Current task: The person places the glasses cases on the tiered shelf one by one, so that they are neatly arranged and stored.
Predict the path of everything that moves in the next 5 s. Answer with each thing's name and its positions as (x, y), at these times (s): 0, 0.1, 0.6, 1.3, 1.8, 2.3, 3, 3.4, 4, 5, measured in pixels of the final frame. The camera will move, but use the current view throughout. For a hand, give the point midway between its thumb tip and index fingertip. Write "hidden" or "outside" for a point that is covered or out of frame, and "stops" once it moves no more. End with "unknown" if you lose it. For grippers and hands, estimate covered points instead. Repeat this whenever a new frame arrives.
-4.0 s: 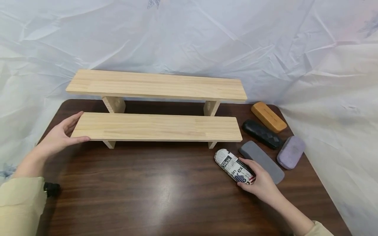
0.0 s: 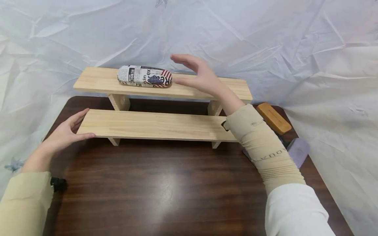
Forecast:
gray glasses case: hidden hidden (265, 165) (265, 165) (265, 165) (265, 165) (265, 164) (264, 166) (250, 169) (227, 140)
right hand: (173, 67) (181, 69) (216, 96) (254, 133) (265, 149) (267, 159) (267, 163) (265, 164) (251, 168) (229, 140)

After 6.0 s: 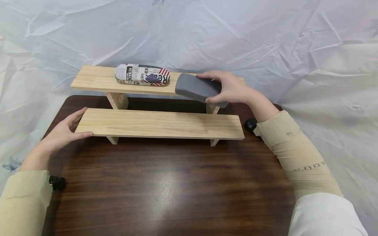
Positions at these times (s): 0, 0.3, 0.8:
gray glasses case: (202, 90) (199, 84) (197, 80)
right hand: (202, 87) (200, 82) (198, 76)

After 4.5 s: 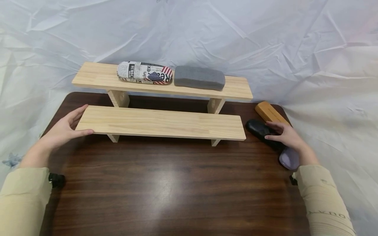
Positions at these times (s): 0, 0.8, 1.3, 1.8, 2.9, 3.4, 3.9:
black quilted glasses case: (265, 134) (265, 134) (268, 126) (259, 122) (207, 124) (179, 123) (144, 117)
right hand: (268, 130) (267, 131) (270, 124) (260, 120) (208, 124) (179, 123) (144, 116)

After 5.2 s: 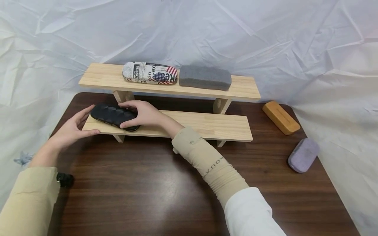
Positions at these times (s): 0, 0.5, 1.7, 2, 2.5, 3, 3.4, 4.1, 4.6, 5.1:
right hand: (117, 114) (118, 113) (201, 121) (230, 117) (264, 116) (282, 117) (290, 118) stops

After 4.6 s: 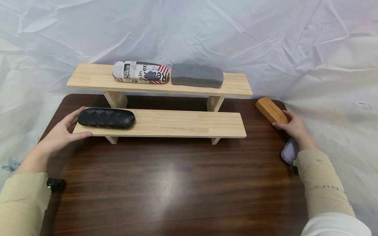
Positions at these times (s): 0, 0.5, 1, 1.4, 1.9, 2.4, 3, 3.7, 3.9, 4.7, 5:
tan orange glasses case: (272, 113) (274, 113) (275, 112) (273, 116) (254, 122) (215, 124) (185, 123) (166, 121) stops
right hand: (282, 115) (284, 114) (285, 113) (284, 118) (266, 123) (227, 124) (195, 123) (175, 121) (173, 121) (172, 121) (176, 118)

